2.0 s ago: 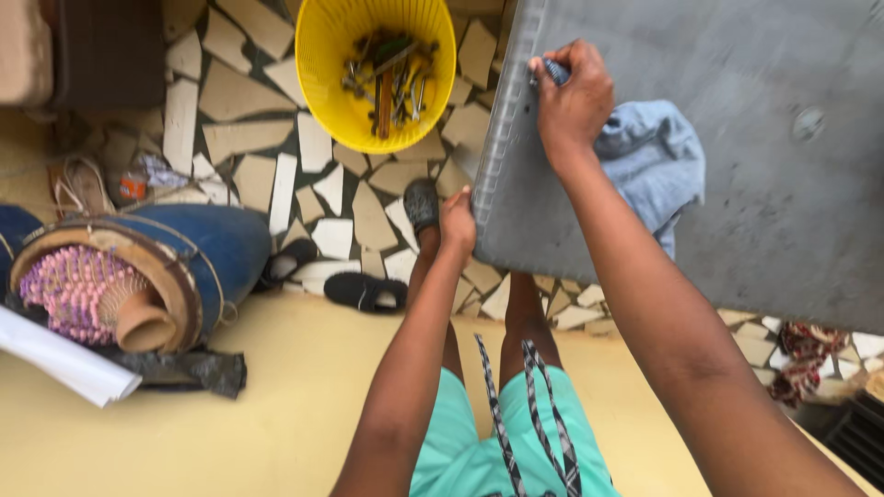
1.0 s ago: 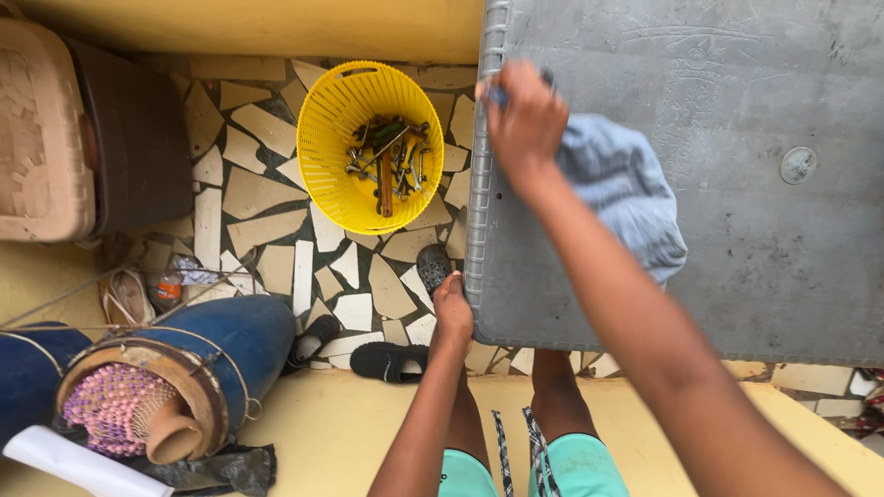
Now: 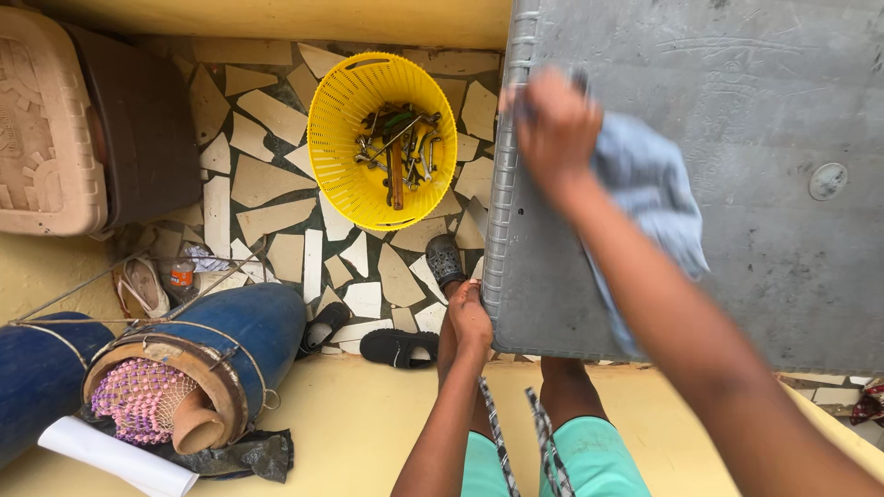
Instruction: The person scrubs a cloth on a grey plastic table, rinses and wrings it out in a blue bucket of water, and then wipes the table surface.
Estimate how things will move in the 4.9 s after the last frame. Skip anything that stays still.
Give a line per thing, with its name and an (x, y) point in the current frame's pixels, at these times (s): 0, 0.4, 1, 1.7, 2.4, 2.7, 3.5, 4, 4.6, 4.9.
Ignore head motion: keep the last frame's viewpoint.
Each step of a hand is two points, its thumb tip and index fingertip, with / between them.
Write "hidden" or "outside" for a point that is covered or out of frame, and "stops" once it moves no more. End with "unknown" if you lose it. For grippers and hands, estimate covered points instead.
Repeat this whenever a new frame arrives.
light blue denim cloth: (646, 193) (645, 112) (602, 219) (566, 303) (625, 79) (592, 242) (593, 151) (598, 157) (586, 163) (589, 162)
left hand: (473, 282)/(487, 283) (479, 285)/(492, 289) (474, 276)/(464, 265) (542, 308)/(520, 272) (596, 25)/outside (568, 223)/(557, 163) (555, 17)/outside (534, 42)/(524, 11) (549, 46)/(528, 20) (542, 53)/(524, 34)
right hand: (520, 104)/(534, 107) (548, 25)/(569, 26) (715, 76)/(738, 77) (730, 9)/outside (723, 19)/(755, 1) (727, 12)/outside (721, 18)/outside stops

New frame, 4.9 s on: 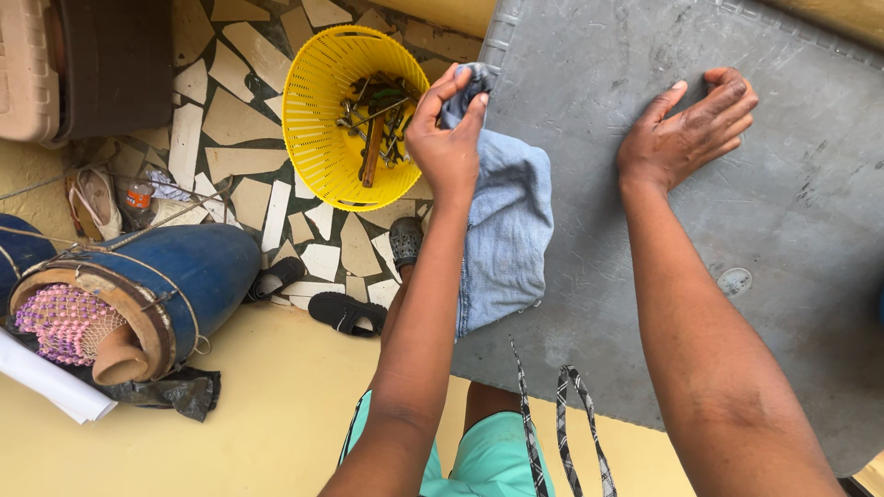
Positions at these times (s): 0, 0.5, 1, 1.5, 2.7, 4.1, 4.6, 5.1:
light blue denim cloth: (503, 218) (508, 224) (517, 228) (512, 226) (540, 175) (533, 261) (507, 335) (525, 335)
left hand: (483, 97)/(467, 75) (494, 105)/(484, 89) (491, 108)/(484, 97) (493, 100)/(484, 89) outside (502, 146)/(490, 140) (439, 325)/(436, 317) (451, 321)/(447, 315)
right hand: (680, 98)/(715, 77) (686, 100)/(717, 82) (687, 99)/(722, 81) (682, 98)/(718, 83) (678, 101)/(716, 83) (687, 102)/(741, 100) unknown

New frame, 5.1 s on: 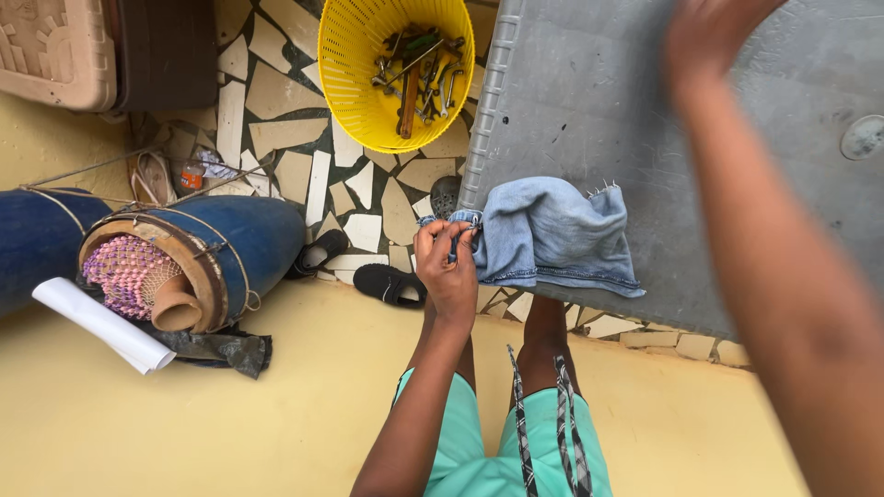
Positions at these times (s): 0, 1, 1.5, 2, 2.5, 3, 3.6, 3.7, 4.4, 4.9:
light blue denim cloth: (550, 235) (545, 188) (547, 191) (550, 196) (547, 194) (548, 197) (543, 214) (549, 206) (545, 248) (545, 253)
left hand: (468, 230)/(464, 223) (482, 83)/(470, 86) (486, 80)/(473, 87) (474, 126)/(463, 134) (476, 105)/(465, 113) (474, 121)/(462, 129) (468, 156)/(456, 166) (478, 126)/(465, 133) (457, 245)/(446, 251) (462, 231)/(452, 238)
right hand: outside (621, 101)/(643, 87) (621, 102)/(646, 86) (622, 97)/(646, 78) (621, 98)/(645, 77) (622, 99)/(646, 79) (625, 97)/(648, 77) (625, 98)/(648, 78) (636, 89)/(659, 70) (631, 93)/(656, 71)

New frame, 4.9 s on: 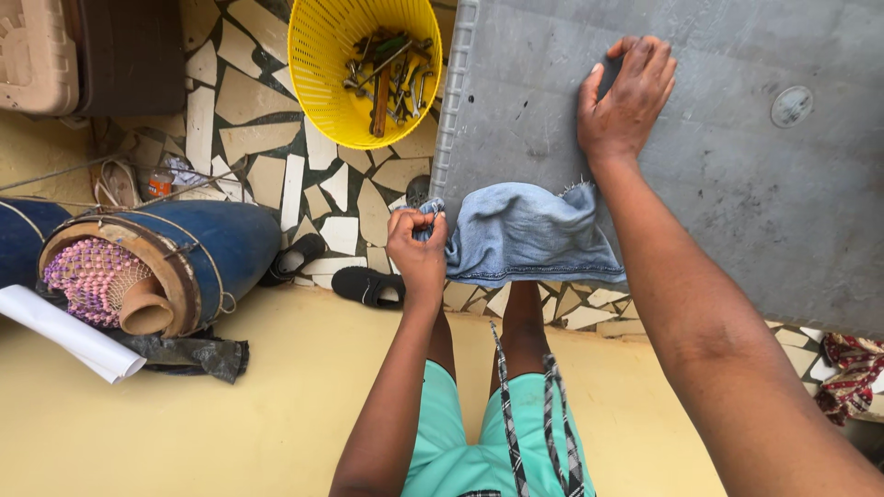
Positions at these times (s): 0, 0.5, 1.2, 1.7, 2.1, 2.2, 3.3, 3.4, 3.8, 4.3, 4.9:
light blue denim cloth: (525, 235) (539, 177) (532, 151) (526, 130) (529, 127) (527, 151) (517, 71) (519, 54) (530, 17) (532, 20) (535, 115)
left hand: (441, 216)/(432, 223) (461, 70)/(450, 80) (465, 8)/(452, 16) outside (468, 25)/(454, 32) (451, 111)/(437, 120) outside outside outside outside (472, 26)/(456, 43)
right hand: (600, 74)/(622, 51) (597, 68)/(618, 46) (593, 69)/(616, 51) (596, 69)/(618, 51) (596, 66)/(620, 47) (596, 64)/(619, 46) (611, 25)/(627, 8) outside outside outside outside

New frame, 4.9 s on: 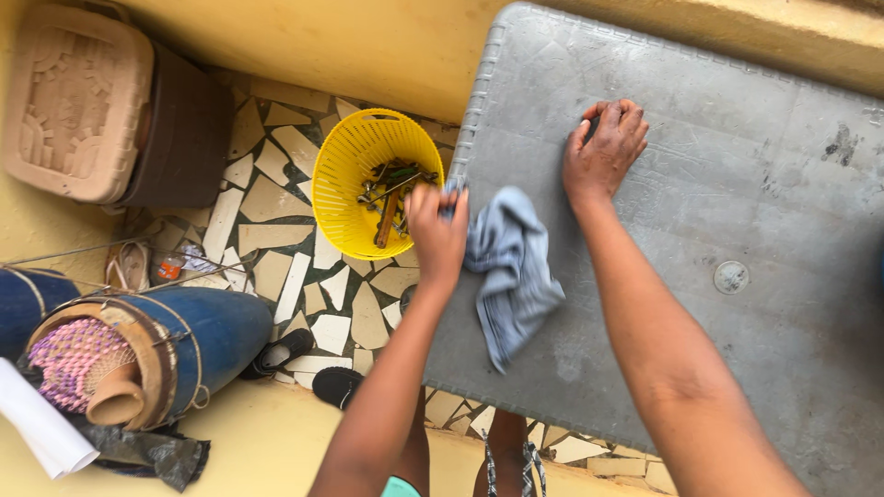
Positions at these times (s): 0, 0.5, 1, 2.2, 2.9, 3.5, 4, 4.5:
light blue denim cloth: (511, 269) (500, 327) (513, 316) (487, 302) (610, 349) (571, 380) (478, 215) (577, 266)
left hand: (463, 197)/(450, 207) (435, 302)/(429, 300) (378, 297)/(371, 284) (403, 256)/(399, 253) (406, 260)/(404, 258) stops
right hand: (582, 127)/(594, 115) (448, 384)/(460, 342) (425, 321)/(425, 283) (454, 312)/(474, 283) (562, 308)/(598, 298) (548, 398)/(536, 380) (503, 234)/(500, 207) (671, 286)/(711, 275)

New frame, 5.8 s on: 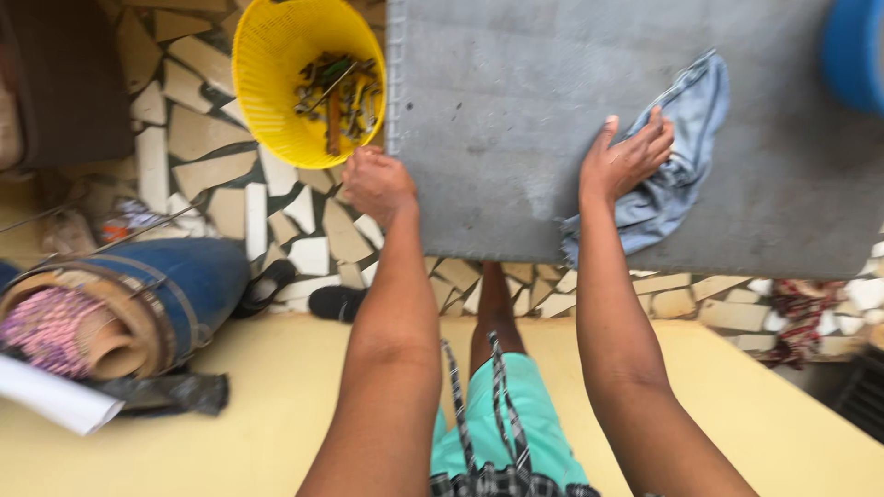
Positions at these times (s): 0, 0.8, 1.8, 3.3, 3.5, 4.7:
light blue denim cloth: (660, 166) (615, 198) (610, 232) (598, 114) (598, 114) (615, 106)
right hand: (609, 121)/(654, 105) (529, 146)/(544, 117) (527, 171)/(535, 166) unknown

